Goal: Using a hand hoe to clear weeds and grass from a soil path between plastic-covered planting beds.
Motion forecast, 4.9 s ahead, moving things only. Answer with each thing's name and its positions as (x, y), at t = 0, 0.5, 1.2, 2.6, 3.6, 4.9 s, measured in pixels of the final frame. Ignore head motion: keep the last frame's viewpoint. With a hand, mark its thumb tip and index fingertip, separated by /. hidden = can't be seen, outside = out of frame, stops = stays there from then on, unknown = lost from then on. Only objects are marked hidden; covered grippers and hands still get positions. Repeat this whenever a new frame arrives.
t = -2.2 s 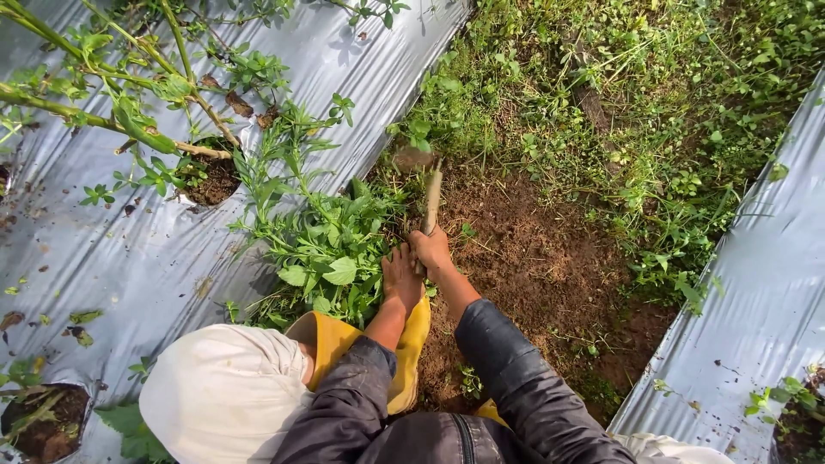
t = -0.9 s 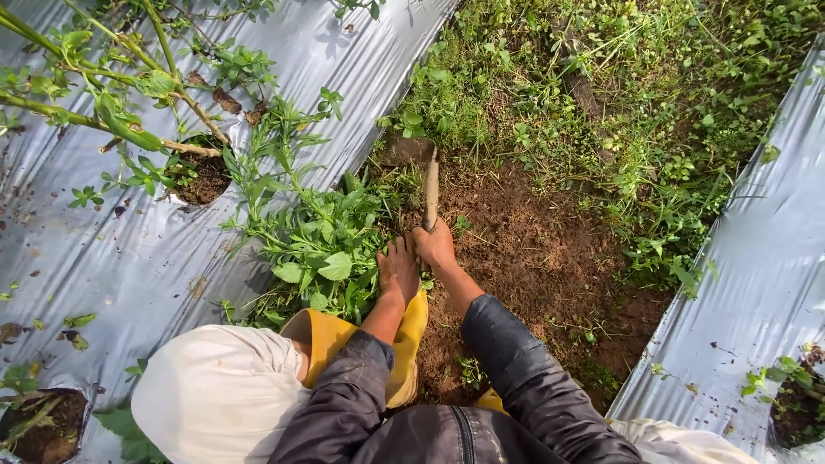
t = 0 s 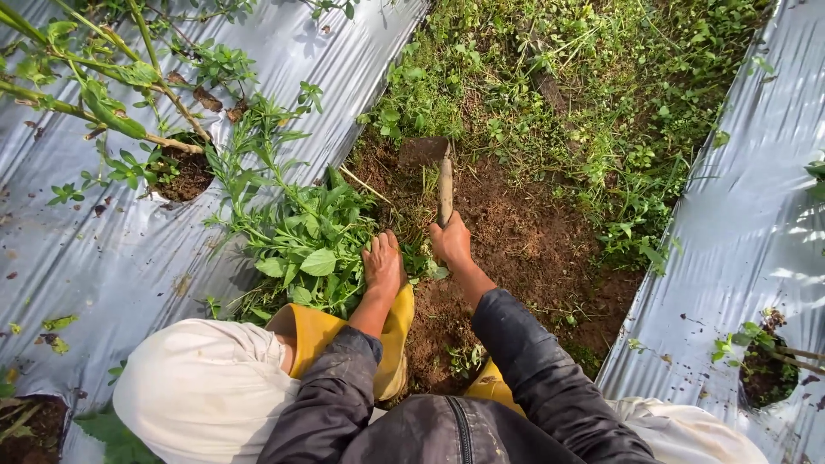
hand hoe with wooden handle: (445, 184) (427, 247) (436, 247) (450, 190) (400, 201) (534, 221)
bunch of leafy green weeds: (298, 237) (298, 237) (298, 237) (299, 221) (285, 242) (318, 223)
left hand: (393, 257)/(388, 231) (390, 265)/(394, 220) (394, 261)/(398, 228) (388, 249)/(392, 245) (375, 233)/(360, 210) (454, 212)/(431, 182)
right hand: (429, 228)/(439, 225) (430, 302)/(438, 288) (423, 285)/(427, 284) (433, 241)/(442, 232) (410, 253)/(417, 246) (495, 242)/(495, 250)

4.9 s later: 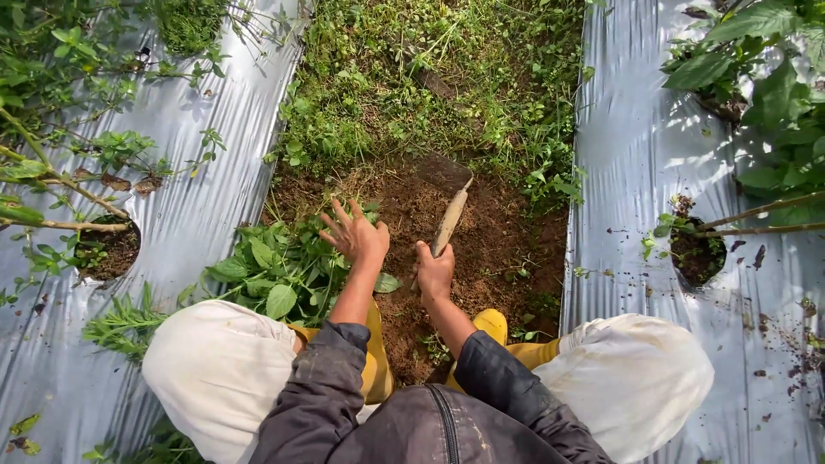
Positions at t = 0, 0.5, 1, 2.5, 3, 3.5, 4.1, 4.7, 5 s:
hand hoe with wooden handle: (452, 213) (496, 194) (584, 82) outside outside (615, 20) (658, 110) (699, 173) (671, 184)
bunch of leafy green weeds: (264, 273) (292, 211) (292, 211) (292, 211) (292, 211) hidden hidden hidden hidden
left hand: (379, 225)/(350, 203) (433, 130)/(426, 141) (398, 132)/(395, 141) unknown
right hand: (423, 242)/(426, 249) (459, 219)/(460, 224) (533, 128)/(539, 136) outside (565, 22)/(570, 31) (591, 62)/(600, 74) (632, 159)/(649, 163) (640, 202)/(660, 213) (625, 214)/(644, 223)

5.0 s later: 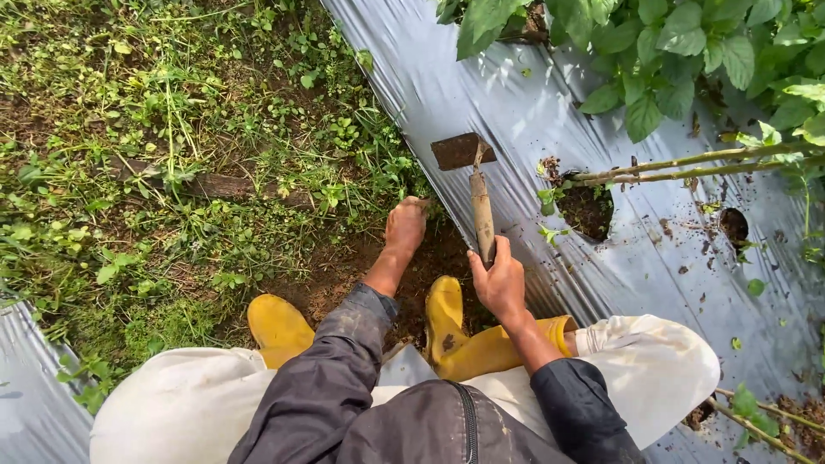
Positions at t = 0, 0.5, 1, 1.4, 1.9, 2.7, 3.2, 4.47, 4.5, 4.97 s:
hand hoe with wooden handle: (480, 198) (449, 223) (445, 228) (439, 235) (442, 224) (442, 237) (436, 245) (437, 225) (435, 228) (443, 231)
left hand: (428, 211)/(422, 210) (423, 238)/(419, 232) (403, 239)/(399, 233) (426, 249)/(425, 240) (406, 238)/(412, 236) (392, 235)/(391, 239) (387, 235)/(388, 238) (372, 217)/(368, 211) (375, 218)/(370, 211) (396, 206)/(407, 163)
right hand: (469, 255)/(488, 243) (460, 273)/(473, 264) (456, 281)/(467, 271) (454, 282)/(464, 274) (448, 271)/(463, 254) (456, 293)/(467, 278) (453, 296)/(465, 278) (449, 277)/(461, 259) (449, 280)/(461, 261) (448, 284)/(464, 276)

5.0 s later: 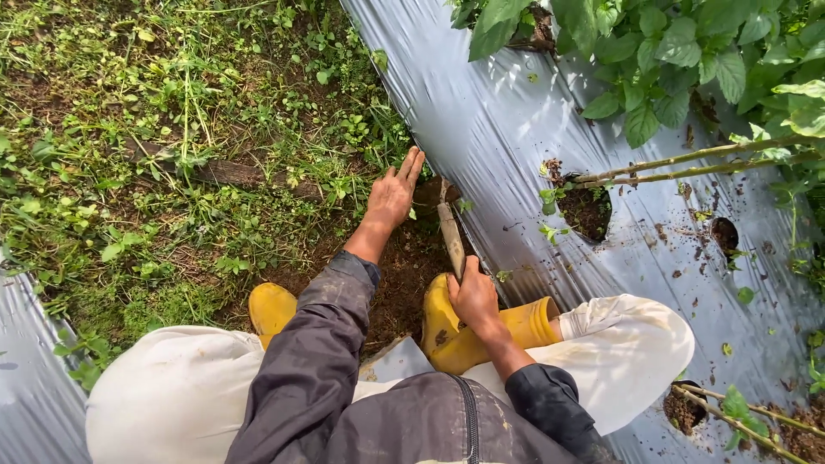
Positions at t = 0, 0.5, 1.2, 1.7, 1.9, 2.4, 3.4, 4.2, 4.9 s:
hand hoe with wooden handle: (449, 226) (445, 198) (433, 229) (427, 221) (428, 221) (429, 240) (411, 212) (406, 201) (406, 229)
left hand: (403, 198)/(416, 156) (395, 213)/(395, 218) (383, 216)/(382, 224) (385, 226)/(384, 233) (379, 242)/(382, 239) (365, 241)/(367, 243) (357, 250)/(362, 244) (361, 251)/(365, 246) (363, 246)/(369, 221)
right hand: (451, 278)/(466, 271) (451, 247)/(465, 232) (444, 280)/(460, 259) (436, 266)/(453, 245) (438, 268)/(455, 248) (431, 290)/(447, 276) (413, 258)/(432, 240) (408, 238)/(419, 237) (396, 269)/(400, 274)

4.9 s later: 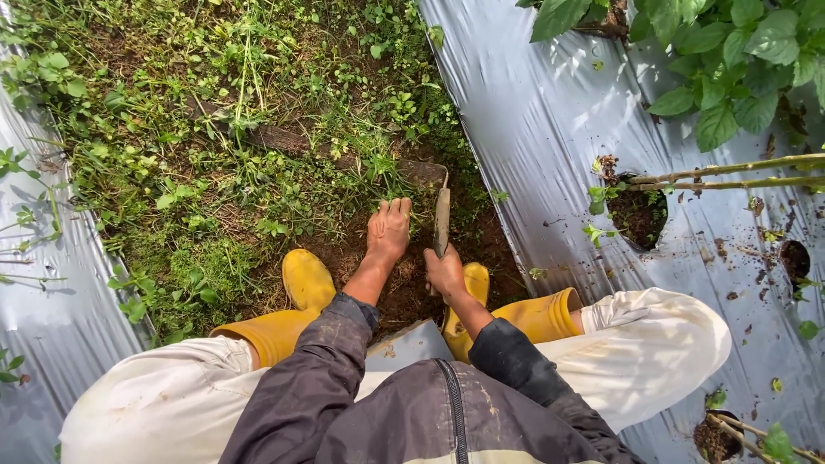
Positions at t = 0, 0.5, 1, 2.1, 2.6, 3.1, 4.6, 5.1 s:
hand hoe with wooden handle: (442, 210) (458, 203) (449, 225) (444, 218) (427, 235) (443, 188) (435, 196) (430, 198)
left hand: (396, 221)/(406, 198) (382, 229)/(388, 219) (380, 220)/(384, 221) (362, 226)/(376, 223) (346, 229)/(357, 230) (362, 239)/(366, 234) (343, 239)/(351, 222) (340, 242)/(348, 226)
right hand: (428, 249)/(430, 254) (441, 247)/(451, 247) (432, 264)/(435, 270) (431, 259)/(435, 261) (419, 278)/(424, 279) (432, 226)/(450, 219) (426, 233)/(429, 236) (421, 237)/(424, 239)

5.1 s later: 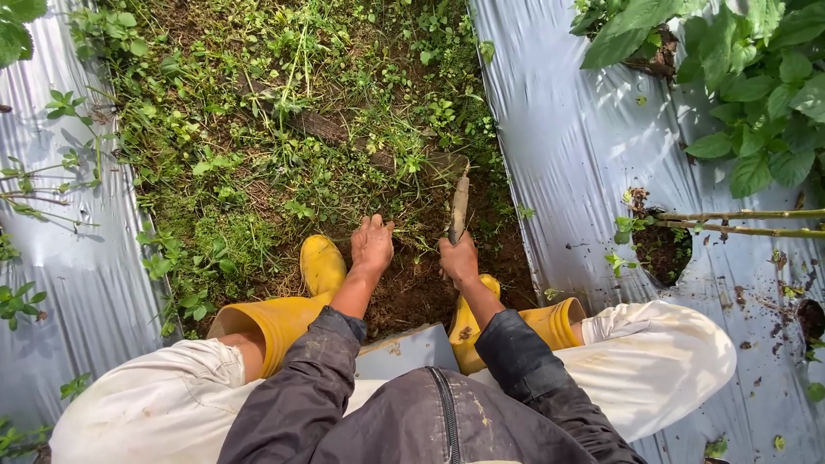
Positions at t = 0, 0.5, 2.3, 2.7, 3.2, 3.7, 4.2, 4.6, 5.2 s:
hand hoe with wooden handle: (459, 201) (462, 202) (481, 220) (484, 242) (475, 217) (449, 226) (452, 222) (477, 155) (475, 150)
left hand: (362, 231)/(372, 217) (368, 229)/(378, 215) (407, 226)/(416, 221) (403, 228)/(415, 216) (397, 220)/(404, 213) (395, 222)/(400, 210) (409, 192)/(408, 180) (418, 186)/(411, 171) (410, 185)/(406, 177)
right hand: (445, 239)/(447, 241) (449, 240)/(452, 241) (461, 265)/(466, 268) (449, 276)/(452, 277) (446, 261)/(449, 262) (437, 261)/(438, 264) (439, 264)/(442, 267) (455, 202)/(470, 199) (458, 201)/(471, 198)

